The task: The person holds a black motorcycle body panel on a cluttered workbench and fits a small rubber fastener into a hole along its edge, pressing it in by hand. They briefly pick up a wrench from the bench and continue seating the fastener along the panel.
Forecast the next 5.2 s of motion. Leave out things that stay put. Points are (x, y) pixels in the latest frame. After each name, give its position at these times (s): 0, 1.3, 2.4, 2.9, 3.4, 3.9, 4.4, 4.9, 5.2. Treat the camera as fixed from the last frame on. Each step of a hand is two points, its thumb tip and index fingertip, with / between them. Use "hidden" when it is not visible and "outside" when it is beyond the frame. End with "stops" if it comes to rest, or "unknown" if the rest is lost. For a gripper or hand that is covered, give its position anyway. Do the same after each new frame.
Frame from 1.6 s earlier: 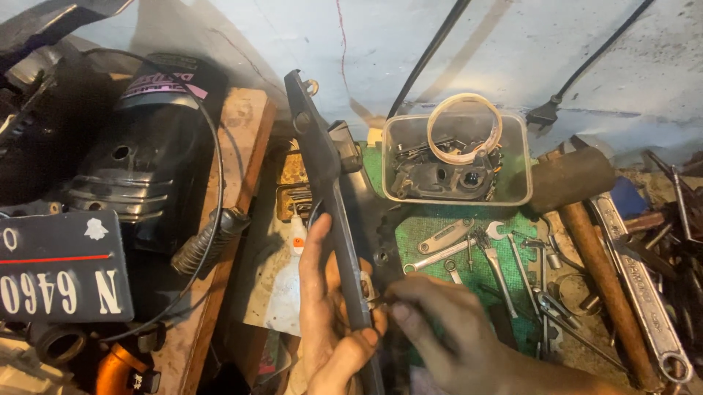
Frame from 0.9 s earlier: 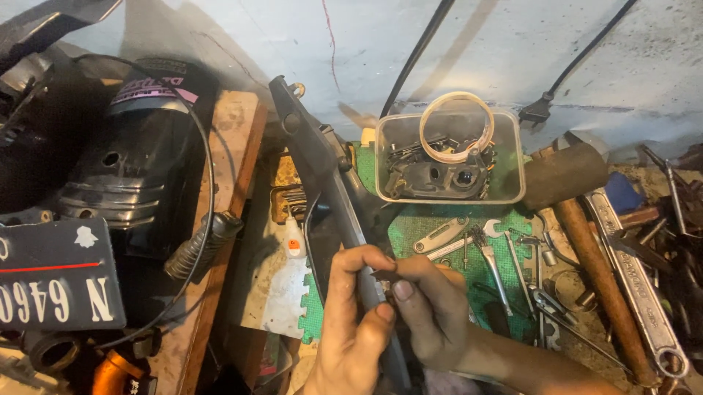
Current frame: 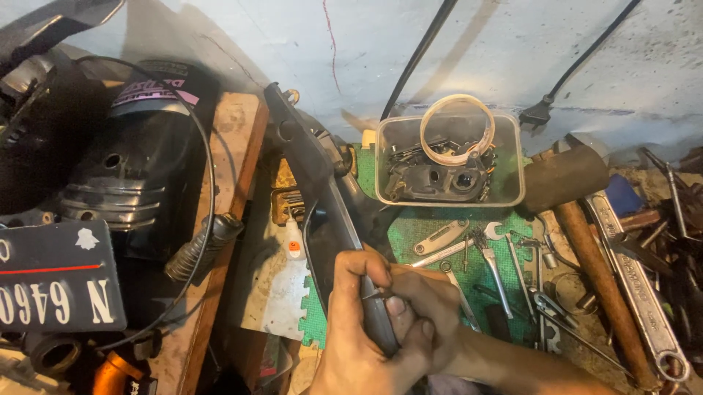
black motorcycle body panel: (338, 217) (333, 219) (345, 228) (344, 231) (371, 229) stops
small dark rubber fastener: (378, 293) hidden (418, 282) (351, 371) (371, 381) (365, 377) (369, 379) (369, 375) (367, 373)
left hand: (417, 322)/(385, 278) (388, 300)/(377, 254) (406, 340)/(337, 258) (367, 352)/(323, 285) (369, 353)/(344, 291) (373, 355)/(337, 289) (376, 355)/(346, 290) stops
right hand: (390, 302)/(383, 291) (465, 288)/(446, 293) (439, 287)/(422, 280) (361, 335)/(365, 350) (390, 359)/(369, 340) (386, 351)/(364, 338) (384, 349)/(369, 357) (382, 347)/(373, 352) (381, 344)/(367, 349)

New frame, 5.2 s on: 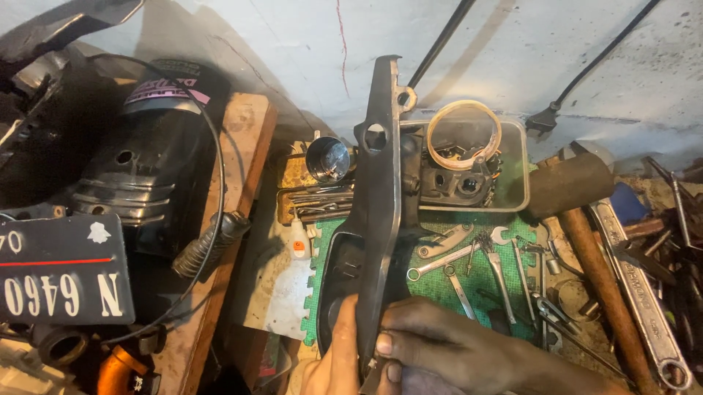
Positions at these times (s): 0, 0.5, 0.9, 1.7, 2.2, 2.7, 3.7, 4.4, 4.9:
black motorcycle body panel: (380, 228) (384, 226) (376, 223) (310, 250) (294, 245) (307, 232) (319, 222) (357, 208) (341, 194)
small silver ratchet wrench: (498, 279) (498, 279) (498, 279) (498, 279) (498, 279) (510, 262) hidden (481, 277) (521, 270)
left hand: (381, 349)/(357, 291) (401, 358)/(357, 282) (379, 349)/(350, 295) (324, 342)/(329, 339) (334, 342)/(331, 335) (365, 308)/(352, 294) (368, 292)/(379, 280) (409, 286)/(401, 245) (399, 280)/(389, 243)
right hand: (390, 342)/(375, 346) (409, 318)/(389, 327) (480, 265)/(466, 290) (536, 259)/(539, 250) (525, 256)/(532, 245) (510, 271)/(522, 243) (492, 278)/(495, 261) (462, 283)/(466, 264) (487, 278)/(496, 269)

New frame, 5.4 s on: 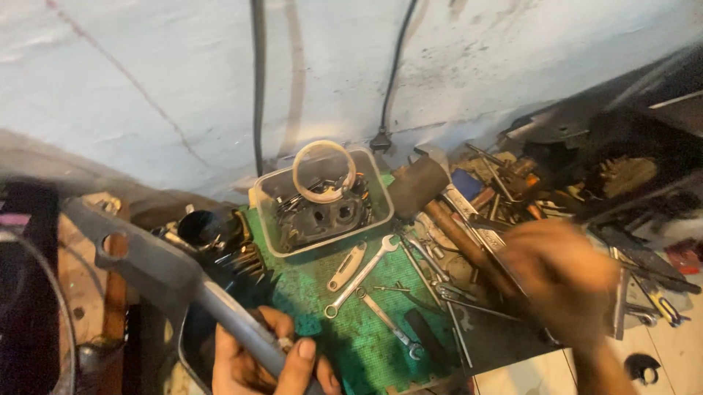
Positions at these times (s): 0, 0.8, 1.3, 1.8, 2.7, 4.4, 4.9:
black motorcycle body panel: (203, 294) (229, 280) (234, 277) (215, 286) (175, 336) (230, 318) (206, 333)
left hand: (305, 339)/(275, 325) (294, 329)/(288, 289) (307, 332)/(295, 290) (274, 329)/(268, 290) (271, 373)/(239, 344) outside/(305, 379) outside/(263, 356)
right hand: (506, 253)/(511, 252) (330, 339)/(299, 300) (351, 336)/(314, 305) (345, 356)/(317, 325) (347, 391)/(353, 379) (427, 262)/(432, 250) (399, 278)/(402, 266)

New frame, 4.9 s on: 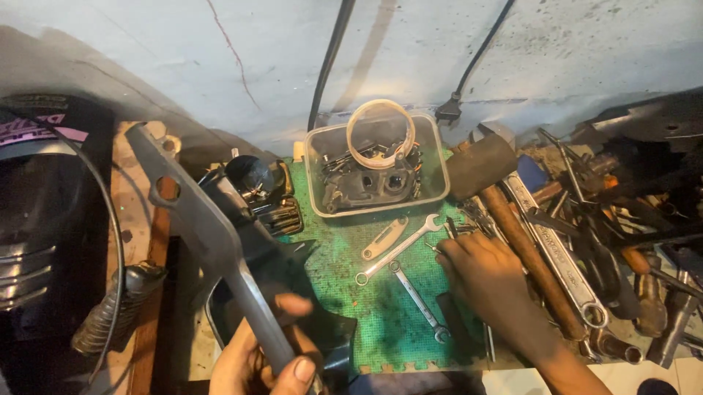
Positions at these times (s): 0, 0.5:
black motorcycle body panel: (239, 274) (361, 235)
left hand: (312, 354)/(291, 308) (451, 340)/(399, 265)
right hand: (441, 258)/(447, 247) (400, 302)/(375, 270)

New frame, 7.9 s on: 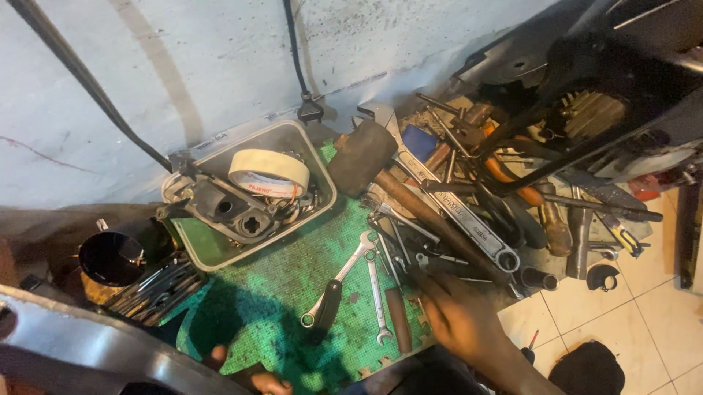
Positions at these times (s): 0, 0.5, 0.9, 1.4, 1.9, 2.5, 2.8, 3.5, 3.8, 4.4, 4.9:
black motorcycle body panel: hidden hidden hidden (101, 360) outside outside outside outside outside (60, 394) (88, 365)
small dark rubber fastener: hidden hidden hidden (234, 366) outside outside outside outside outside outside (210, 389)
right hand: (426, 300)/(417, 270) (415, 274)/(411, 253) (385, 283)/(388, 269) (247, 367)/(243, 356) (214, 394)/(223, 383) outside/(202, 389) outside/(206, 387) outside outside outside (219, 389)/(217, 381)

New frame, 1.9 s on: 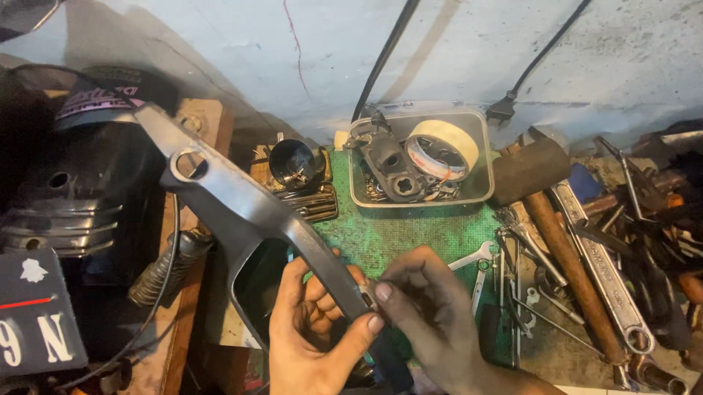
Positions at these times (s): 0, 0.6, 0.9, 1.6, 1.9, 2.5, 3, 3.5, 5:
black motorcycle body panel: (286, 228) (283, 228) (283, 231) (275, 238) (275, 238) (289, 227) (298, 219) (296, 222) (284, 226)
small dark rubber fastener: (371, 290) (366, 293) (365, 292) (354, 306) (354, 307) (366, 293) (375, 286) (372, 289) (362, 290)
left hand: (376, 323)/(335, 255) (374, 322)/(335, 259) (373, 321)/(339, 265) (352, 317)/(343, 301) (353, 319)/(343, 298) (342, 294)/(355, 292) (353, 290)/(350, 259) (352, 292)/(358, 263) (343, 294)/(356, 283)
right hand: (383, 290)/(389, 286) (377, 293)/(373, 282) (376, 295)/(373, 282) (369, 308)/(362, 299) (369, 313)/(360, 291) (377, 305)/(372, 290) (385, 289)/(380, 283) (382, 293)/(379, 297) (378, 318)/(366, 295)

